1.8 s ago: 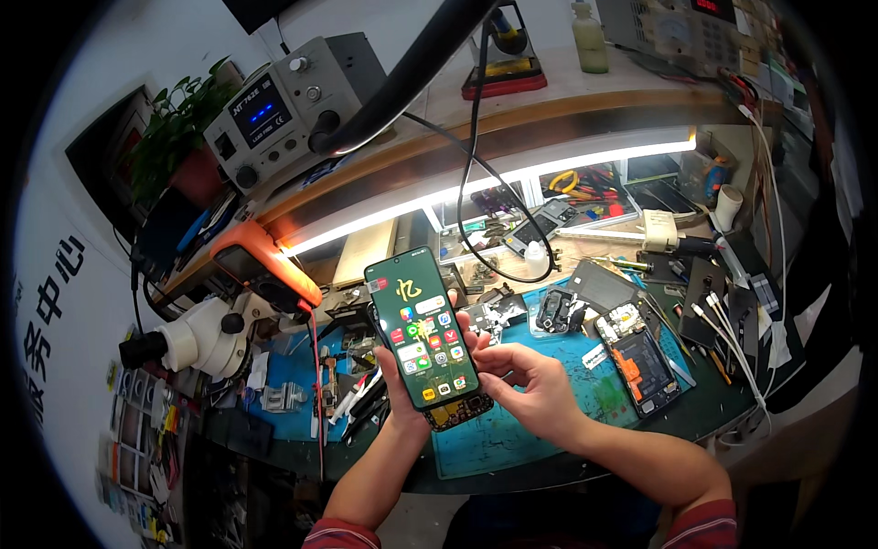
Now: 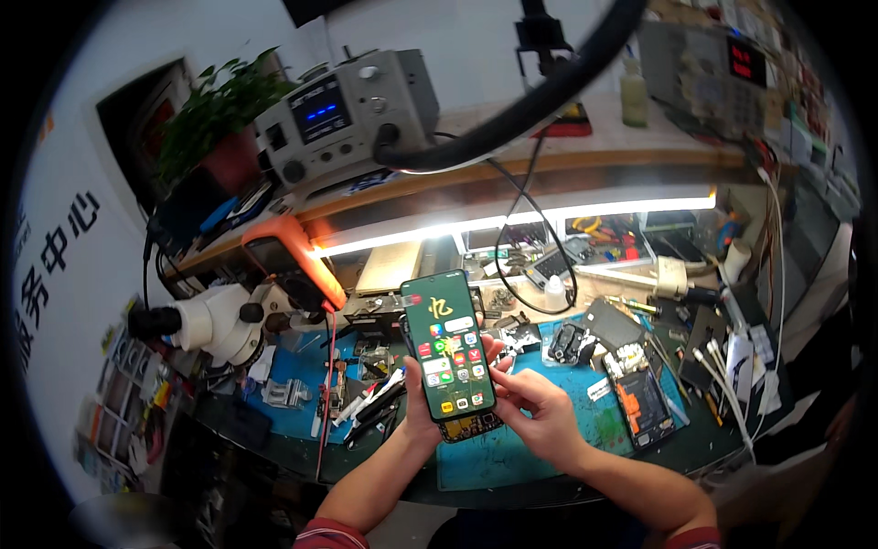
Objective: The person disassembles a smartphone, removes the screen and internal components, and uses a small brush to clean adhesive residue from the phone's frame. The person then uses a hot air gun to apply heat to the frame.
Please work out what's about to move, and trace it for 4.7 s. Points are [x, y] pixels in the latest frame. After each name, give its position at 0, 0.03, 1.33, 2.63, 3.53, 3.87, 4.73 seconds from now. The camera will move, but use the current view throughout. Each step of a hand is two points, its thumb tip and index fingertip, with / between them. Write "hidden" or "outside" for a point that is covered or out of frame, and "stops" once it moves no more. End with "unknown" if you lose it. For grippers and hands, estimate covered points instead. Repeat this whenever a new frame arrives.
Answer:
right hand: [494, 406]/[486, 368] [494, 407]/[486, 369] [504, 404]/[498, 366] [503, 404]/[497, 367] [514, 386]/[514, 353] [487, 434]/[479, 397] [512, 388]/[511, 359]

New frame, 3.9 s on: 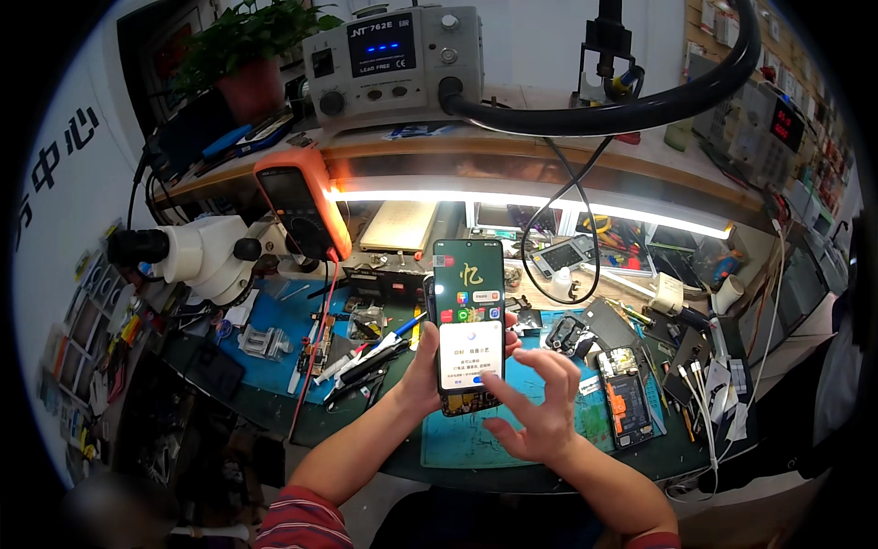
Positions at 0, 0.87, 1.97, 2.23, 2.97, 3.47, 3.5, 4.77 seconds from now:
phone screen with pink backing: [469, 316] [469, 316] [502, 337] [501, 337] [522, 425] [522, 421] [526, 421] [522, 436]
phone frame with motherboard: [471, 402] [470, 404] [476, 418] [477, 419] [477, 431] [478, 421] stops
left hand: [418, 322]/[503, 313] [413, 325]/[499, 307] [453, 343]/[516, 331] [453, 342]/[516, 330] [488, 331]/[511, 350] [420, 416]/[386, 364] [426, 424]/[388, 372] [429, 428]/[395, 380]
right hand: [482, 416]/[483, 377] [513, 373]/[516, 344] [496, 394]/[507, 344] [539, 369]/[542, 325] [564, 445]/[529, 389] [545, 461]/[545, 393] [549, 461]/[550, 394] [497, 412]/[494, 406]

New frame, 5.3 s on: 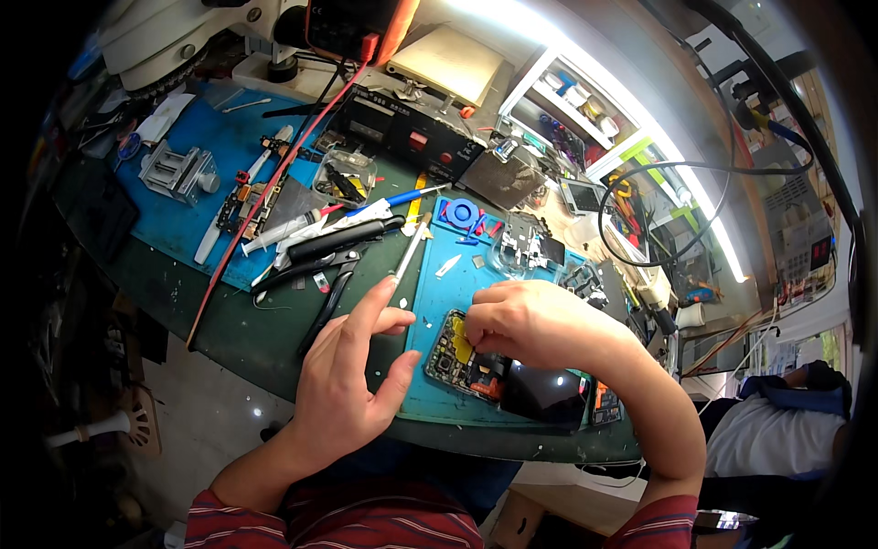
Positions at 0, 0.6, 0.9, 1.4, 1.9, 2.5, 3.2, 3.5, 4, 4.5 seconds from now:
phone screen with pink backing: [543, 393] [543, 393] [543, 393] [543, 393] [543, 393] [543, 393] [543, 393] [546, 389] [578, 407] [386, 312]
left hand: [408, 359]/[390, 281] [409, 355]/[389, 278] [408, 355]/[390, 277] [410, 355]/[389, 276] [407, 354]/[383, 274] [409, 355]/[389, 275] [404, 353]/[382, 272] [400, 355]/[378, 276] [413, 373]/[393, 288] [359, 327]/[366, 290]
right hand: [483, 348]/[487, 339] [489, 365]/[487, 358] [485, 369]/[481, 360] [482, 368]/[486, 361] [490, 355]/[491, 348] [491, 361]/[485, 352] [486, 363]/[487, 348] [537, 418]/[548, 343] [579, 422]/[578, 363] [517, 341]/[508, 311]

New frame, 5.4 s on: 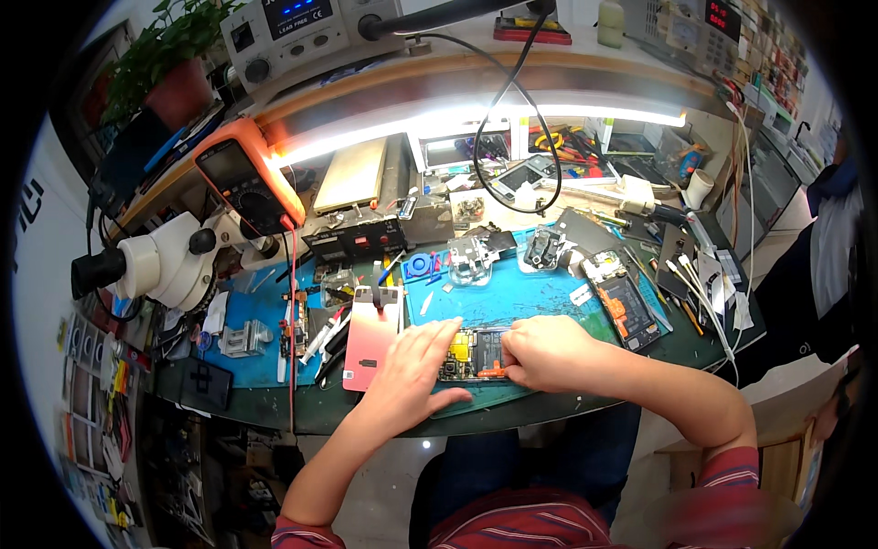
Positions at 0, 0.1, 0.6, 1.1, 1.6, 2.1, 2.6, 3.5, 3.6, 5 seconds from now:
phone frame with motherboard: [480, 354] [477, 355] [500, 340] [470, 339] [475, 313] [466, 338] [452, 328] [479, 341] [477, 342] [494, 367]
black phone battery with orange tab: [491, 354] [488, 355] [510, 352] [483, 366] [486, 378] [488, 345] [498, 321] [521, 175] stops
left hand: [462, 390]/[451, 320] [466, 392]/[459, 315] [443, 338]/[422, 310] [444, 316]/[499, 328] [468, 316]/[494, 325] [445, 307]/[493, 319] [434, 304]/[481, 303] [447, 306]/[501, 313] [447, 308]/[501, 315] [458, 318]/[522, 337]
right hand: [511, 370]/[520, 362] [512, 371]/[520, 365] [500, 329]/[487, 316] [491, 363]/[478, 346] [481, 356]/[479, 368] [496, 343]/[503, 357] [502, 320]/[503, 304] [533, 166]/[534, 157] [521, 172]/[522, 162] [611, 309]/[627, 263]

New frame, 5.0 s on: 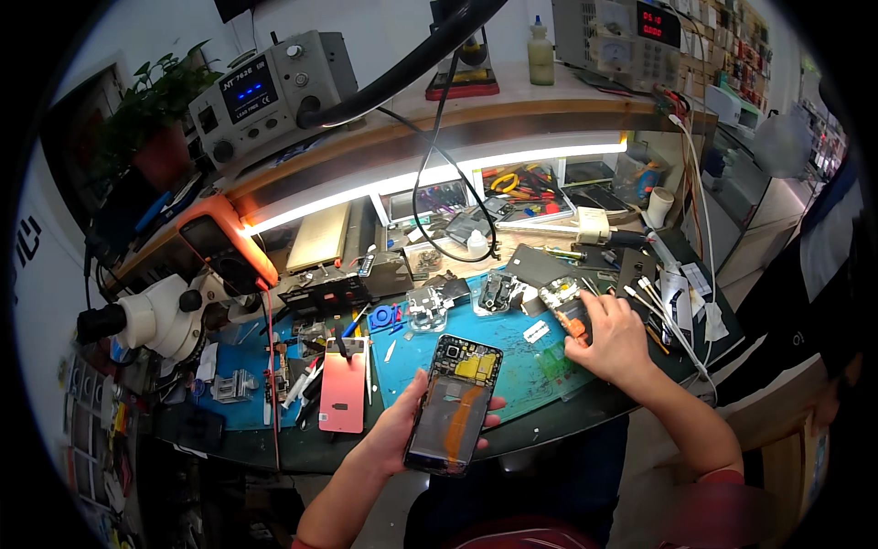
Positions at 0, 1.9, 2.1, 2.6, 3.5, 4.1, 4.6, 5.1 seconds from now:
phone frame with motherboard: [454, 405] [469, 403] [470, 402] [467, 400] [391, 412] [480, 387] [459, 392] [465, 392]
left hand: [416, 362]/[480, 375] [435, 389]/[480, 377] [435, 389]/[476, 374] [435, 384]/[477, 372] [350, 381]/[408, 379] [490, 416]/[482, 363] [441, 423]/[416, 382] [431, 420]/[421, 380]
right hand: [574, 340]/[587, 294] [468, 366]/[469, 355] [469, 363]/[468, 355] [466, 359]/[466, 356] [439, 293]/[447, 294] [599, 327]/[611, 301] [593, 309]/[611, 282] [628, 338]/[634, 336]

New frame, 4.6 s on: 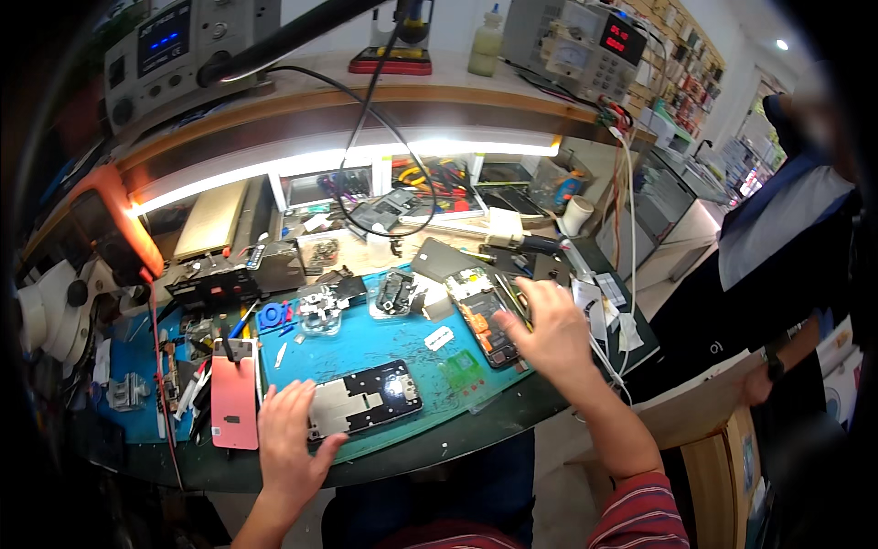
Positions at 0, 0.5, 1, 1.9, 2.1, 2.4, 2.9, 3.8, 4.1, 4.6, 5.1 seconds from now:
phone frame with motherboard: [361, 401] [367, 400] [367, 400] [367, 400] [367, 400] [367, 400] [363, 405] [359, 419] stops
gold-handled scraper knife: [573, 348] [573, 348] [573, 348] [573, 348] [571, 346] [567, 344] [513, 378] [449, 384] [450, 383] [449, 384] [452, 367]
left hand: [344, 436]/[313, 391] [333, 431]/[319, 389] [354, 442]/[322, 378] [359, 441]/[343, 378] [360, 441]/[345, 377] [361, 444]/[343, 376] [398, 446]/[396, 391] [393, 450]/[396, 407] stops
right hand: [505, 315]/[526, 288] [542, 345]/[548, 343] [552, 342]/[560, 345] [574, 359]/[578, 357] [570, 352]/[579, 347] [576, 354]/[585, 355] [535, 390]/[536, 384] [443, 409]/[430, 384] [444, 408]/[432, 384] [443, 406]/[430, 384] [442, 396]/[427, 379]

